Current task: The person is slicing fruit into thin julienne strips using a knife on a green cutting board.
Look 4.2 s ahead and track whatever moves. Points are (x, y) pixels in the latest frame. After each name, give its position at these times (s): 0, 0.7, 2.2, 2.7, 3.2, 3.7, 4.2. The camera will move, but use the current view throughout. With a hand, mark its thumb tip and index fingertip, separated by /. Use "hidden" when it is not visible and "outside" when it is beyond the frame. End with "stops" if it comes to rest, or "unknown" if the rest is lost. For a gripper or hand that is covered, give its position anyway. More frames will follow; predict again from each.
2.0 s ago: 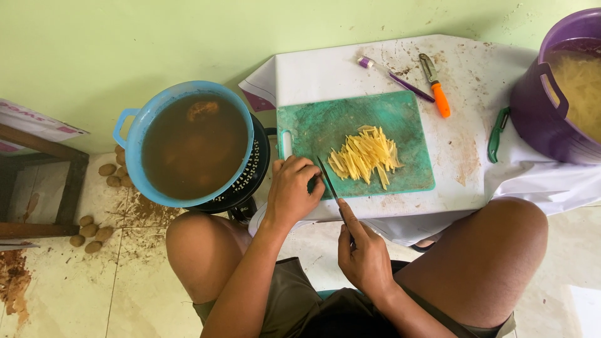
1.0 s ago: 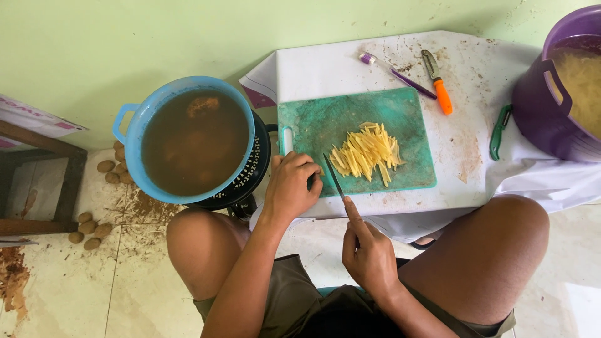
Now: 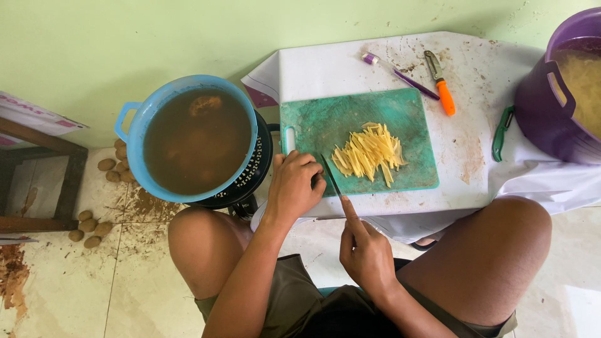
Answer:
black-handled kitchen knife: (339, 194) (336, 195) (335, 190) (333, 190) (358, 187) (364, 188) (406, 172)
left hand: (318, 176)/(319, 174) (318, 176)/(319, 175) (316, 174)/(315, 173) (314, 173)/(315, 172) (328, 174)/(329, 163) (366, 185)/(354, 161) (347, 136)/(354, 125)
right hand: (352, 230)/(347, 198) (349, 230)/(342, 195) (348, 224)/(340, 192) (346, 222)/(339, 190) (370, 216)/(357, 192) (373, 213)/(364, 193) (401, 201)/(413, 175)

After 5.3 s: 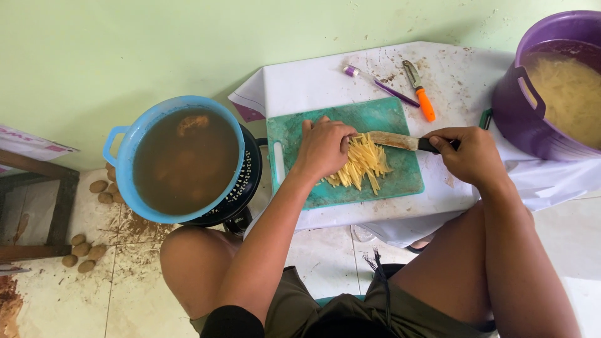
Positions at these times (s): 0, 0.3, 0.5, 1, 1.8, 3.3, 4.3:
black-handled kitchen knife: (415, 144) (410, 143) (411, 143) (424, 134) (358, 217) (329, 208) (326, 207)
thin pale yellow fruit slice: hidden hidden hidden (332, 126) (311, 170) hidden hidden
left hand: (341, 139)/(353, 137) (343, 136)/(352, 134) (344, 135)/(353, 135) (323, 131)/(326, 121) (301, 175)/(300, 176) (303, 191)/(306, 189) (303, 191)/(305, 188)
right hand: (438, 143)/(431, 137) (431, 144)/(426, 137) (433, 144)/(425, 137) (448, 143)/(441, 132) (368, 244)/(368, 220) (341, 239)/(337, 209) (340, 237)/(332, 208)

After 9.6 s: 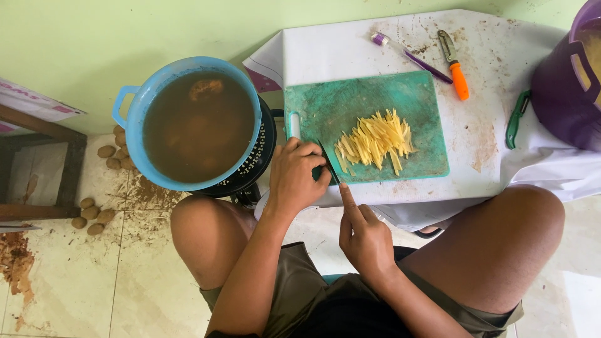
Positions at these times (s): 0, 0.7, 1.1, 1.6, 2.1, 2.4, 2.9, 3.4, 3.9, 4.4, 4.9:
black-handled kitchen knife: (339, 183) (352, 186) (361, 181) (369, 179) (459, 162) (452, 164) (448, 164) (431, 165) (438, 167) (414, 172) (405, 172)
left hand: (323, 168)/(324, 166) (316, 161)/(319, 150) (336, 166)/(335, 158) (370, 168)/(355, 145) (404, 157)/(406, 150) (397, 150)/(402, 149) (407, 138)/(406, 134) (354, 131)/(354, 126) (343, 156)/(337, 135) (374, 157)/(373, 140) (359, 154)/(357, 120)
right hand: (351, 216)/(345, 184) (372, 209)/(354, 191) (378, 201)/(360, 184) (383, 200)/(366, 185) (454, 189)/(470, 166) (447, 187)/(461, 167) (444, 186)/(457, 166) (432, 189)/(440, 167) (447, 190)/(444, 173) (425, 191)/(424, 175) (411, 191)/(411, 173)

